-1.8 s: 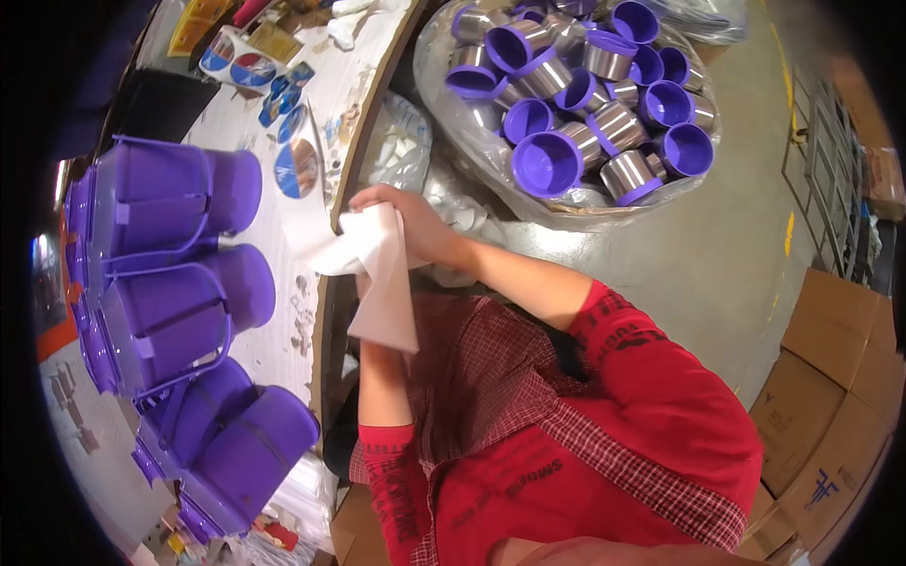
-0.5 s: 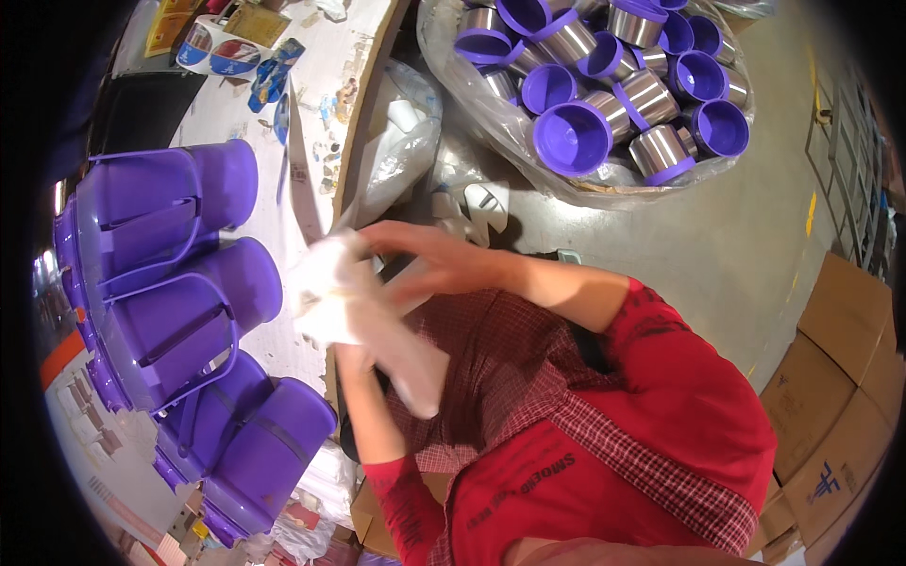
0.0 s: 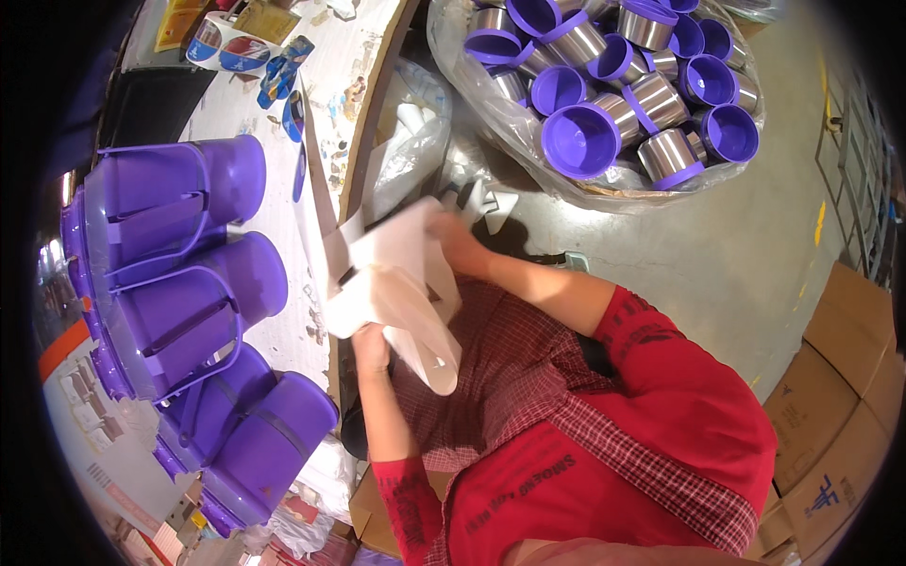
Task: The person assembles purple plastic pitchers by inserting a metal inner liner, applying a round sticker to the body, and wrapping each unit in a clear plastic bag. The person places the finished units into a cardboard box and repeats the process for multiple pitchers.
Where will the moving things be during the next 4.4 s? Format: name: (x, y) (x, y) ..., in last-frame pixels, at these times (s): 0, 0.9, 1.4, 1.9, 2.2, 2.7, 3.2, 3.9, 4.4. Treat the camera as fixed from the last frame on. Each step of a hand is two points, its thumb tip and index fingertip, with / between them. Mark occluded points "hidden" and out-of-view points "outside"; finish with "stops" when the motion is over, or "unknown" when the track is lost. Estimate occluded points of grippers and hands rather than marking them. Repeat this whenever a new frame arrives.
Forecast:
white backing paper bundle: (394, 294) (382, 293) (371, 322) (449, 189) (453, 132) hidden hidden hidden hidden
strip of round stickers: (302, 141) (299, 141) (274, 141) (295, 114) (302, 137) (314, 97) stops
open cardboard box: (374, 521) (374, 521) (374, 521) (374, 521) (374, 521) hidden hidden (388, 496) (409, 460)
left hand: (384, 302)/(384, 288) (391, 333)/(389, 317) (359, 303)/(355, 285) (448, 213)/(447, 201) (402, 217)/(381, 200) (414, 238)/(415, 230) (436, 265)/(435, 263) (375, 460)/(367, 456) (419, 384)/(418, 379)
right hand: (408, 256)/(397, 244) (397, 255)/(394, 249) (508, 309)/(485, 272) (457, 209)/(454, 180) (406, 116)/(407, 105) (367, 137)/(357, 134) (369, 165)/(362, 156) (511, 275)/(511, 267) (532, 259)/(537, 252)

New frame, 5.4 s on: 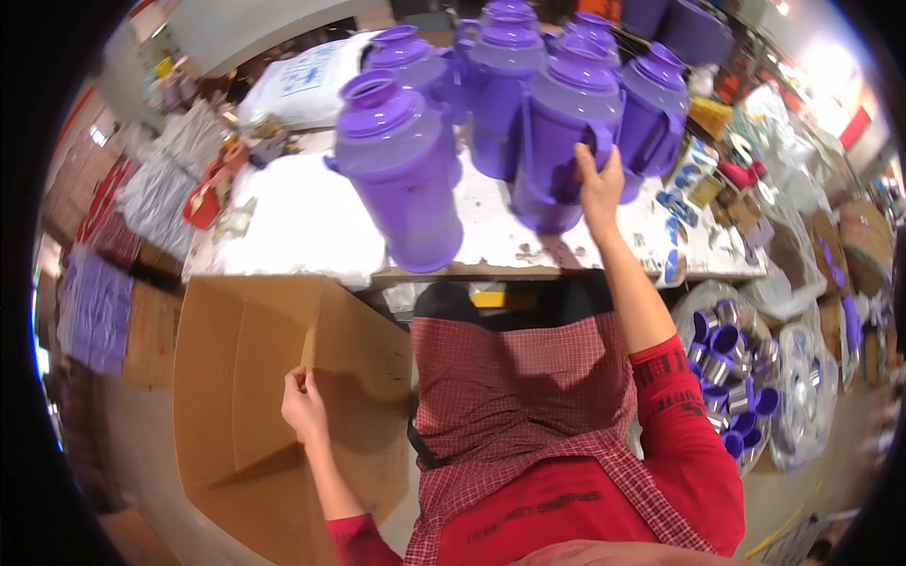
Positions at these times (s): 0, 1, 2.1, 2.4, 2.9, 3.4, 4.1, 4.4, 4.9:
purple pitcher: (569, 134) (495, 339) (522, 331) (524, 329) (526, 330) (522, 335) (539, 338) (534, 330) (532, 322)
steel cup lid with purple rim: hidden hidden hidden hidden hidden hidden (650, 222) (536, 198) (533, 229)
round blue and red sticker: (674, 265) (660, 277) (536, 425) (534, 406) (532, 406) (523, 399) hidden hidden hidden
open cardboard box: (290, 410) (287, 391) stops
left hand: (311, 373)/(300, 371) (466, 223)/(468, 223) (513, 432)/(503, 384) (511, 415)/(488, 378) (508, 413)/(482, 376) (479, 285)/(460, 257) (491, 202)/(507, 197) (483, 202)/(517, 208) (501, 233)/(501, 198)
right hand: (583, 143)/(591, 151) (661, 264)/(668, 257) (567, 418)/(569, 419) (563, 404)/(568, 406) (558, 405)/(565, 410) (527, 453)/(528, 400) (662, 253)/(678, 204) (580, 213)/(574, 170) (571, 206)/(535, 195)

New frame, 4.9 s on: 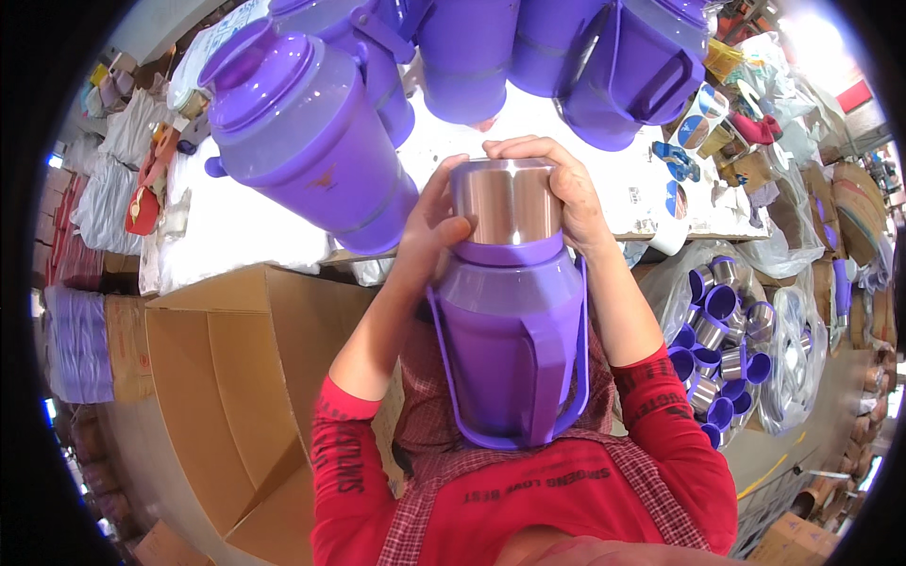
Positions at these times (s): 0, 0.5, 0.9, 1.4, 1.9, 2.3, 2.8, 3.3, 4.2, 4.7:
purple pitcher: (510, 333) (517, 330) (499, 324) (513, 321) (533, 328) (533, 328) (484, 308) (309, 307) (367, 330) hidden
purple pitcher: (309, 139) (316, 139) (456, 68) (456, 68) (456, 68) (456, 68) (456, 68) (456, 68) (462, 65) (520, 275)
steel cup lid with purple rim: (507, 209) (508, 207) (476, 204) (513, 202) (509, 204) (509, 204) (458, 199) (161, 366) (360, 320) hidden
clear plastic bag: hidden hidden hidden hidden (396, 179) (481, 215) (481, 310) (305, 324) (362, 325) hidden
left hand: (462, 218)/(461, 157) (297, 230)/(281, 214) (359, 156)/(348, 144) (315, 151)/(311, 157) (393, 174)/(405, 175) (406, 238)/(414, 248) (434, 351)/(439, 338) (266, 403)/(259, 386) (363, 351)/(361, 341) (314, 228)/(342, 161)
right hand: (561, 177)/(507, 155) (532, 201)/(506, 156) (501, 195)/(494, 156) (568, 138)/(522, 150) (551, 183)/(527, 189) (612, 216)/(592, 216) (560, 449)/(546, 446) (492, 354)/(477, 309) outside (567, 157)/(554, 150)

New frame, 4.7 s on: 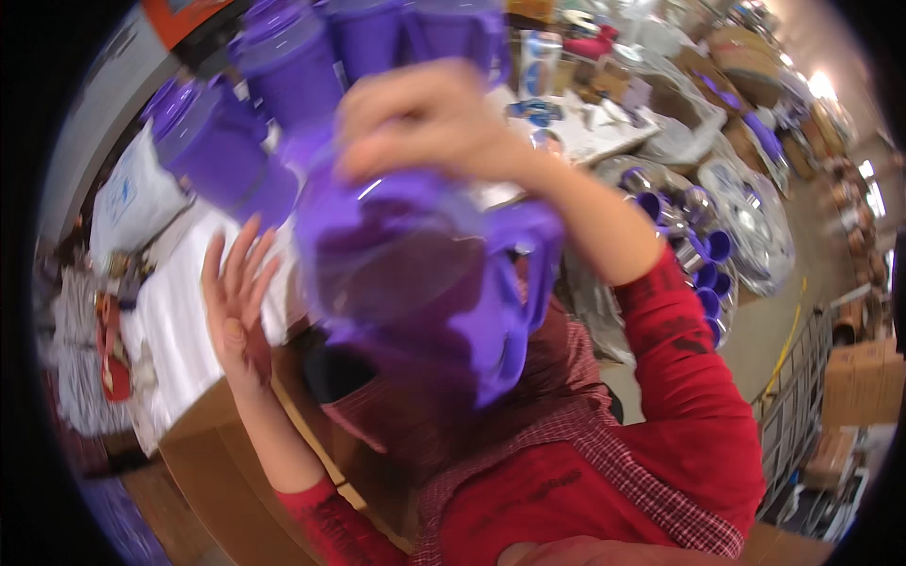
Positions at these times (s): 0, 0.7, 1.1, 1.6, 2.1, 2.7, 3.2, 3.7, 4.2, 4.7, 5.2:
purple pitcher: (411, 276) (426, 335) (417, 327) (420, 323) (427, 333) (428, 331) (417, 331) (461, 317) (445, 325) (446, 326) (408, 320)
steel cup lid with purple rim: hidden hidden hidden hidden hidden hidden hidden (510, 146) (393, 218) (407, 224) (396, 230)
round blue and red sticker: (546, 141) (538, 148) (543, 149) (505, 402) (484, 391) (482, 388) (445, 399) hidden hidden hidden hidden
left hand: (240, 317)/(243, 257) (338, 240)/(336, 236) (322, 225)/(314, 221) (472, 435)/(446, 387) (470, 411)/(422, 381) (464, 405)/(418, 378) (335, 204)/(326, 210) (341, 203)/(372, 182) (356, 231)/(335, 188) (378, 248)/(352, 195) (280, 237)/(282, 217)
right hand: (373, 163)/(371, 163) (537, 139)/(540, 131) (546, 134)/(547, 130) (529, 379)/(537, 371) (508, 373)/(521, 369) (509, 365)/(519, 354) (597, 287)/(603, 256) (547, 163)/(530, 112) (425, 183)/(371, 151) (433, 206)/(395, 175) (425, 216)/(397, 177)

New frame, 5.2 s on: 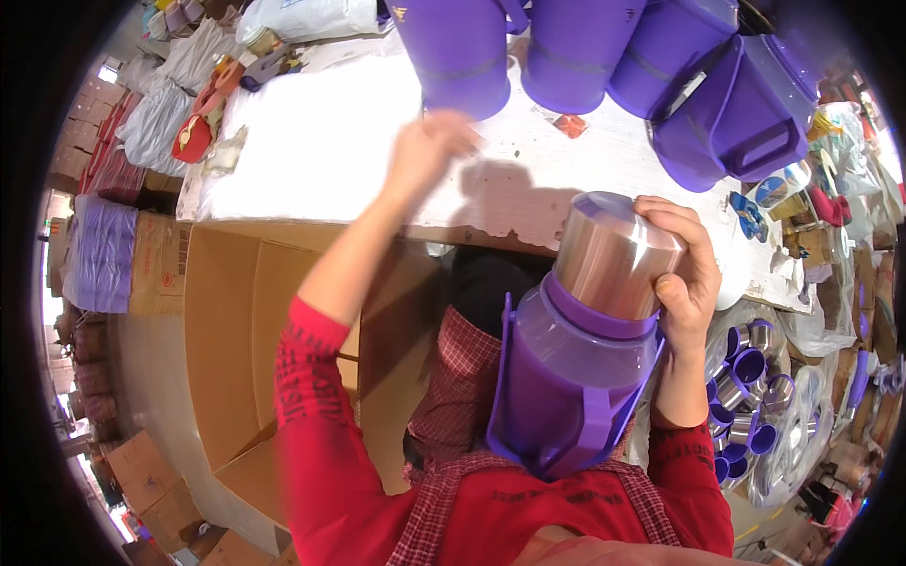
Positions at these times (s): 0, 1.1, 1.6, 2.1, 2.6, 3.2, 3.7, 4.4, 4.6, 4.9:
purple pitcher: (569, 371) (552, 360) (567, 376) (557, 351) (537, 342) (377, 277) (304, 325) (352, 278) (341, 295) (341, 295)
purple pitcher: (736, 113) (736, 113) (736, 113) (736, 113) (736, 113) (736, 113) (736, 113) (735, 127) (649, 227) (520, 336)
steel cup lid with purple rim: (613, 262) (578, 227) (584, 247) (573, 195) (555, 208) (177, 219) (263, 373) (331, 276) (335, 289) (335, 289)
clear plastic bag: hidden (579, 238) (585, 261) (581, 257) (536, 340) (374, 289) (301, 326) (350, 278) (341, 295) (341, 295)
left hand: (467, 139)/(481, 122) (460, 204)/(477, 207) (512, 172)/(524, 175) (457, 276)/(464, 285) (475, 385)/(473, 357) (289, 334)/(283, 311) (316, 360)/(307, 362) (355, 301)/(357, 298) (331, 261)/(342, 239) (515, 187)/(510, 172)
right hand: (657, 288)/(650, 212) (666, 296)/(657, 285) (639, 272)/(635, 218) (624, 366)/(625, 362) (547, 488)/(542, 479) (518, 363)/(510, 336) (566, 275)/(562, 232) (763, 134)/(768, 142) (762, 244)/(752, 245) (639, 285)/(643, 252)

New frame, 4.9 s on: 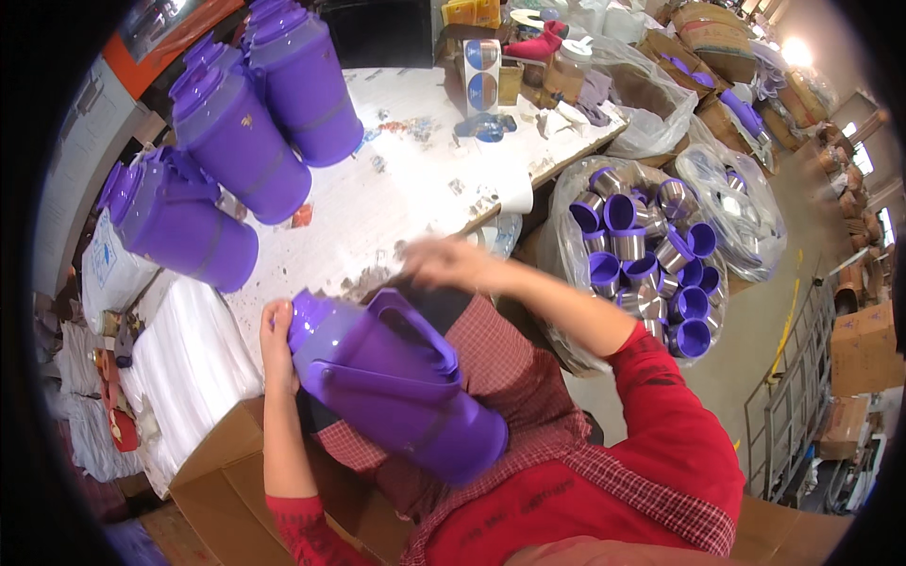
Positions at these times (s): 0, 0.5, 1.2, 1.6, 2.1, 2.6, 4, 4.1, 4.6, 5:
strip of round stickers: (507, 177) (491, 166) (509, 237) (513, 245) (504, 200) (535, 211) stops
round blue and red sticker: hidden hidden (519, 289) (524, 251) (522, 210) (558, 363) (450, 440) (449, 438) (425, 438) hidden
left hand: (283, 300)/(281, 291) (496, 214)/(504, 183) (534, 384)/(533, 367) (523, 309)/(513, 290) (514, 219)/(510, 207) (485, 341)/(477, 305) (435, 459)/(387, 434) (434, 458)/(386, 436) (288, 287)/(279, 288) (279, 312)/(298, 294)
right hand: (418, 273)/(411, 247) (485, 150)/(476, 131) (501, 155)/(498, 141) (533, 254)/(537, 228) (539, 209)/(543, 199) (570, 373)/(573, 365) (466, 420)/(479, 416) (466, 409)/(473, 400) (528, 346)/(520, 291) (625, 215)/(637, 204)

